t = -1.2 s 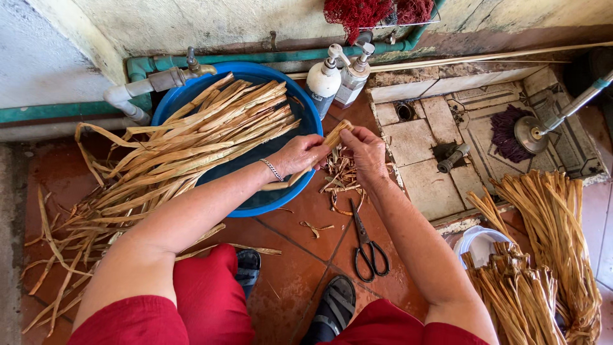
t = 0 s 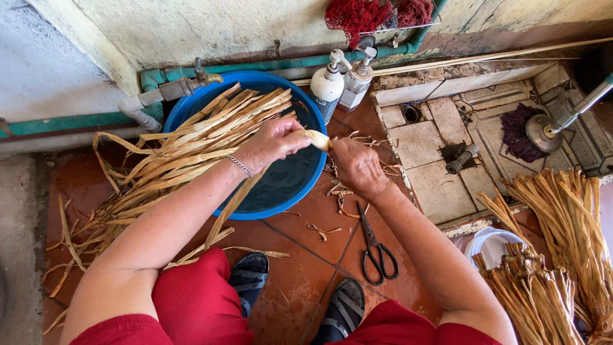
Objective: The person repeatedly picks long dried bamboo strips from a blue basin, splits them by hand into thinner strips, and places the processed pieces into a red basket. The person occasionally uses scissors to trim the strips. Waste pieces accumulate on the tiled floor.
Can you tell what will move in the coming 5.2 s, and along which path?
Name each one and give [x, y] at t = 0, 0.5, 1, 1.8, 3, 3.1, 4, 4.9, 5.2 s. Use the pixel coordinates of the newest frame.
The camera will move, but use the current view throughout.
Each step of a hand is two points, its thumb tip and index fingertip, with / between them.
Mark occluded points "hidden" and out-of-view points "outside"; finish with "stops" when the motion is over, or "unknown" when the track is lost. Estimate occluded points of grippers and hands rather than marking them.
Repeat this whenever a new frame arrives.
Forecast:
long dried tan strip: [317, 140] [320, 152] [322, 160] [307, 154] [311, 151] [310, 145] [315, 152] [308, 154] [302, 145]
left hand: [306, 140]/[302, 143] [307, 154]/[304, 154] [320, 169]/[327, 154] [304, 152]/[307, 152] [290, 149]/[288, 156] [294, 146]/[294, 154] [307, 160]/[313, 141] [304, 154]/[305, 149] [286, 156]/[287, 142]
right hand: [335, 154]/[335, 149] [332, 156]/[338, 159] [329, 161]/[335, 165] [321, 158]/[326, 160] [332, 149]/[331, 147] [329, 146]/[329, 142] [327, 151]/[328, 152] [319, 155]/[322, 155] [335, 156]/[332, 145]

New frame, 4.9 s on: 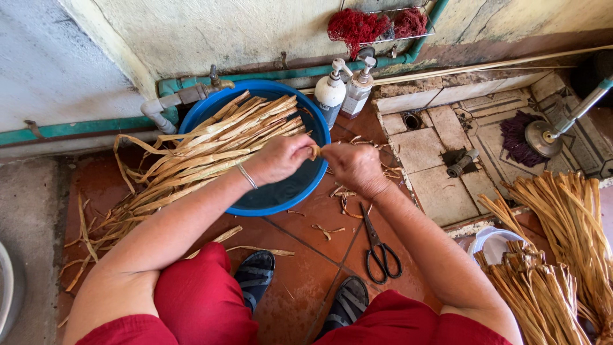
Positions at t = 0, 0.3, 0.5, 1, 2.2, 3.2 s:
long dried tan strip: [315, 151] [310, 144] [309, 146] [314, 148] [318, 153] [306, 127]
left hand: [312, 152]/[312, 147] [295, 154]/[296, 141] [300, 154]/[302, 135] [298, 147]/[296, 144] [311, 158]/[305, 155] [286, 124]/[284, 121]
right hand: [325, 152]/[328, 153] [341, 153]/[337, 144] [331, 155]/[326, 151] [331, 154]/[330, 149] [325, 154]/[328, 153] [339, 158]/[341, 141]

